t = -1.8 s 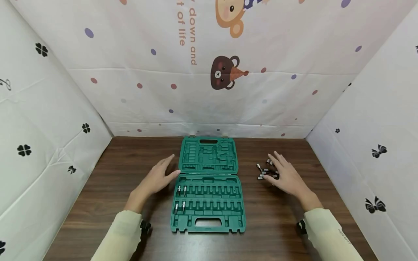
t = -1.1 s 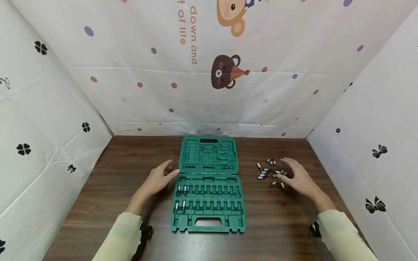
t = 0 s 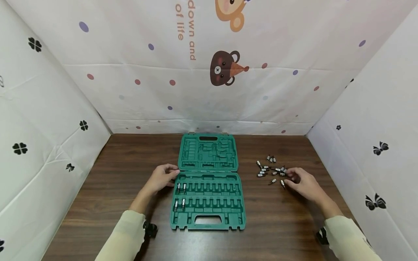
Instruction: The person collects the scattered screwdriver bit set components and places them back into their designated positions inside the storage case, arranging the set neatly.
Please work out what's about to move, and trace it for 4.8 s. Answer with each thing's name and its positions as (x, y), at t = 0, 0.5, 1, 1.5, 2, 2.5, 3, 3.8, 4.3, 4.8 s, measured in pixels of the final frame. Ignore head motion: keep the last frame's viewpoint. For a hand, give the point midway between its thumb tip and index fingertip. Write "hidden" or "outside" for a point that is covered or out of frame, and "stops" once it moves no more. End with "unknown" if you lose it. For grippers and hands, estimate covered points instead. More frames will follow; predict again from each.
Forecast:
silver socket bit with dark tip: (283, 184) (283, 184) (282, 183) (282, 182) (282, 182) (282, 182) (273, 178) (252, 176) (234, 181) (219, 184)
right hand: (288, 178) (285, 182) (285, 183) (284, 184) (285, 185) (283, 184) (274, 180) (252, 178) (235, 182) (220, 186)

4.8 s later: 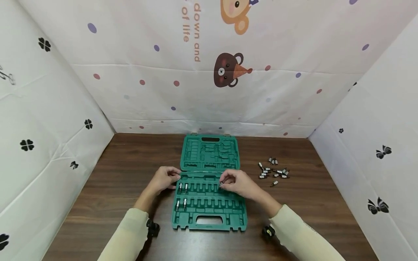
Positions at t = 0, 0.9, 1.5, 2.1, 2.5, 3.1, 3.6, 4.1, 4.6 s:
silver socket bit with dark tip: (221, 184) (200, 195) (192, 200) (192, 202) stops
right hand: (222, 186) (199, 199) (191, 204) (190, 203) (190, 204) (190, 204) (190, 202) (190, 202) (196, 198)

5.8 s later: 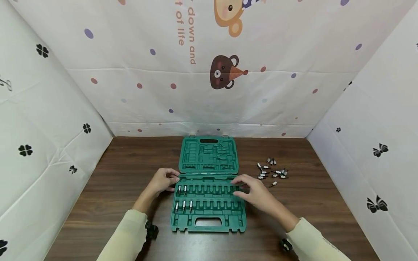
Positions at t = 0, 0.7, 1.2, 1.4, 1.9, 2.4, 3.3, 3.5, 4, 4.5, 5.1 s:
silver socket bit with dark tip: (274, 184) (274, 184) (274, 184) (274, 184) (274, 184) (273, 185) (267, 181) (264, 180) (249, 178) (233, 180) (212, 188)
right hand: (234, 190) (261, 184) (273, 184) (275, 184) (275, 184) (276, 187) (269, 184) (266, 181) (251, 181) (235, 182) (213, 191)

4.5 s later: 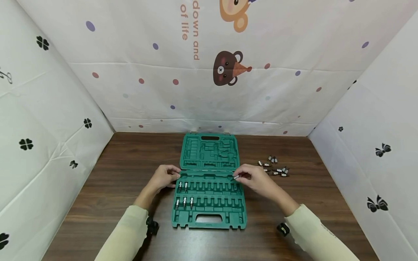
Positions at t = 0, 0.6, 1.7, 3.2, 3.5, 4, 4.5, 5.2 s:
silver socket bit with dark tip: (235, 178) (214, 186) (200, 198) (198, 203) stops
right hand: (236, 179) (214, 188) (199, 202) (197, 202) (196, 201) (196, 200) (195, 200) (203, 200)

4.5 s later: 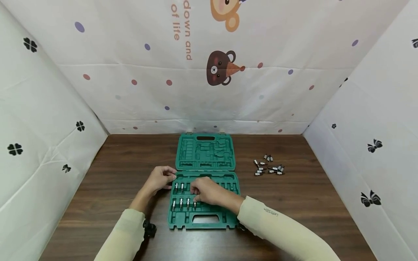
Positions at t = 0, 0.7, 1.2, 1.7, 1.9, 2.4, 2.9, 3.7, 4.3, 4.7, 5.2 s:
right hand: (192, 201) (199, 201) (216, 192) (236, 184) (244, 181) (260, 176) (273, 173) (282, 174) stops

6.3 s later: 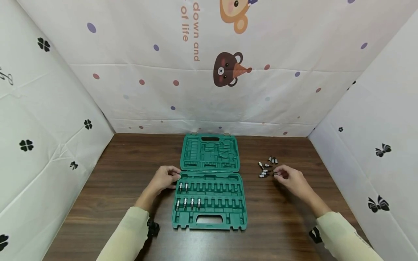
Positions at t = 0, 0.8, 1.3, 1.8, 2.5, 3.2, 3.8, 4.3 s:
silver socket bit with dark tip: (276, 174) (252, 179) (236, 181) (223, 188) (209, 198) (205, 202) stops
right hand: (278, 175) (253, 183) (236, 184) (223, 192) (209, 200) (205, 205) stops

